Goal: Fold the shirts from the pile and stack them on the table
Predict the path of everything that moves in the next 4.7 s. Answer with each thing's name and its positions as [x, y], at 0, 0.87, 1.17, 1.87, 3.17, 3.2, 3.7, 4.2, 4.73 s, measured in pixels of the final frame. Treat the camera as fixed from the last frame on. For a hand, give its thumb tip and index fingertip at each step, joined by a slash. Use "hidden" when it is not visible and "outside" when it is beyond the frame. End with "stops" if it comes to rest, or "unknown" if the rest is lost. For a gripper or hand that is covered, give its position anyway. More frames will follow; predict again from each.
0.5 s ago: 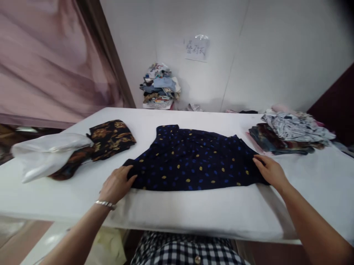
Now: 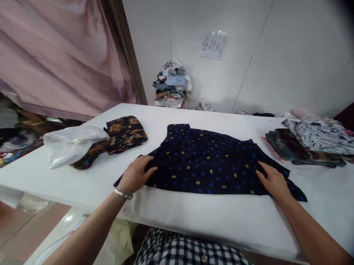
navy shirt with blue and yellow spots: [205, 163] [207, 164] [214, 162] [222, 162] [211, 163] [211, 163] [205, 164] [206, 162] [208, 164]
left hand: [151, 166]/[151, 160] [217, 146]/[216, 146] [261, 148]/[264, 142] [232, 104]/[229, 107] [172, 127]/[173, 129] [168, 132]/[169, 133] [152, 136]/[153, 141] [171, 161]/[170, 153] [168, 142]/[168, 142]
right hand: [258, 171]/[257, 163] [260, 167]/[259, 158] [258, 172]/[249, 163] [261, 171]/[259, 158] [267, 175]/[256, 166] [267, 175]/[256, 166] [267, 176]/[258, 168] [265, 177]/[257, 171] [267, 177]/[268, 177]

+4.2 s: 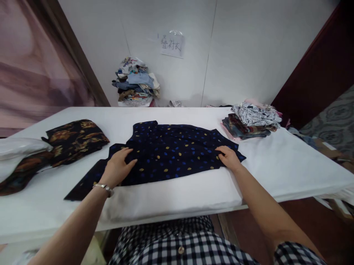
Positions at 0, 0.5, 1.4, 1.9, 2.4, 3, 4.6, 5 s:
navy shirt with blue and yellow spots: [171, 153] [172, 154] [164, 155] [164, 155] [163, 154] [172, 159] [175, 159] [168, 153]
left hand: [135, 159]/[134, 152] [127, 140]/[130, 141] unknown
right hand: [221, 154]/[215, 151] [222, 154]/[222, 154] [219, 154]/[215, 154] [231, 162]/[224, 163] [234, 153]/[227, 151] [212, 130]/[214, 129] unknown

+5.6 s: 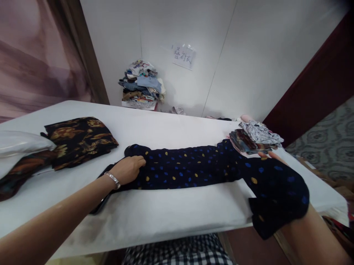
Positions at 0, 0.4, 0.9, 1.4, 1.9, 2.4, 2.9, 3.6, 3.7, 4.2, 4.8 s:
navy shirt with blue and yellow spots: [185, 168] [183, 168] [174, 168] [179, 168] [188, 166] [188, 168] [189, 168] [187, 167] [181, 168] stops
left hand: [137, 166]/[143, 169] [174, 155]/[177, 157] [182, 187]/[180, 176] [198, 206]/[196, 194] [185, 175]/[184, 176] [125, 168]/[121, 156] unknown
right hand: [272, 165]/[268, 153] [198, 140]/[190, 133] [214, 150]/[209, 146] [222, 155]/[219, 151] [224, 154]/[221, 152] [225, 154]/[224, 151] [206, 173]/[202, 164] [210, 174]/[204, 176] [210, 170]/[206, 171] [221, 143]/[214, 137] [233, 145]/[228, 145]

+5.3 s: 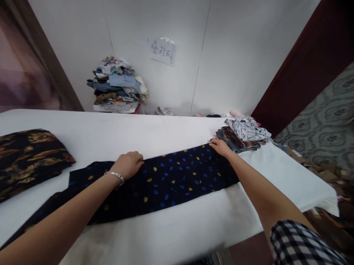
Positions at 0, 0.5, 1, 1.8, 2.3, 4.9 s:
navy shirt with blue and yellow spots: [158, 184] [153, 183] [146, 170] [152, 172] [159, 174] [169, 173]
left hand: [143, 164]/[142, 167] [139, 167]/[134, 163] [122, 160]/[119, 160] [130, 157]/[130, 150] [143, 164]/[142, 157] [100, 152]/[92, 152]
right hand: [209, 145]/[209, 147] [198, 155]/[197, 149] [205, 154]/[204, 150] [215, 149]/[215, 145] [200, 155]/[200, 149] [164, 181]/[162, 170]

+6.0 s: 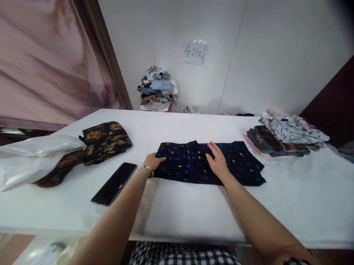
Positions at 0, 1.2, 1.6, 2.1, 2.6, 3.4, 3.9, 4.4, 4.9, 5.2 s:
navy shirt with blue and yellow spots: [202, 163] [220, 161] [220, 161] [220, 163] [205, 164] [199, 172] [198, 169] [195, 167] [210, 136] [200, 173]
left hand: [164, 158]/[162, 157] [213, 164]/[210, 156] [213, 168]/[210, 159] [202, 145]/[198, 140] [189, 153]/[187, 151] [189, 151]/[185, 152] [192, 149]/[188, 151] unknown
right hand: [206, 154]/[206, 143] [219, 150]/[220, 144] [220, 155]/[220, 148] [250, 181]/[248, 182] [239, 171]/[240, 168] [222, 147]/[223, 146] [231, 164]/[230, 169] [214, 165]/[216, 165] [228, 156]/[227, 151] [226, 191]/[222, 186]

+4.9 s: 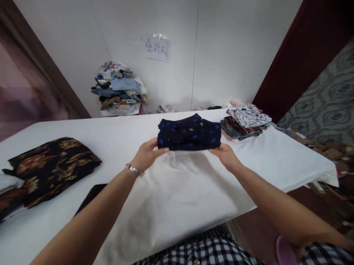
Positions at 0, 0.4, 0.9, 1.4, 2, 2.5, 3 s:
navy shirt with blue and yellow spots: [189, 135] [187, 171] [186, 170] [187, 170] [184, 171] stops
left hand: [169, 151]/[168, 147] [170, 190]/[170, 182] unknown
right hand: [208, 150]/[206, 145] [212, 181]/[207, 177] [201, 157]/[198, 150] [199, 157]/[198, 153] [199, 153]/[199, 149] [197, 168]/[196, 160] [207, 187]/[203, 190]

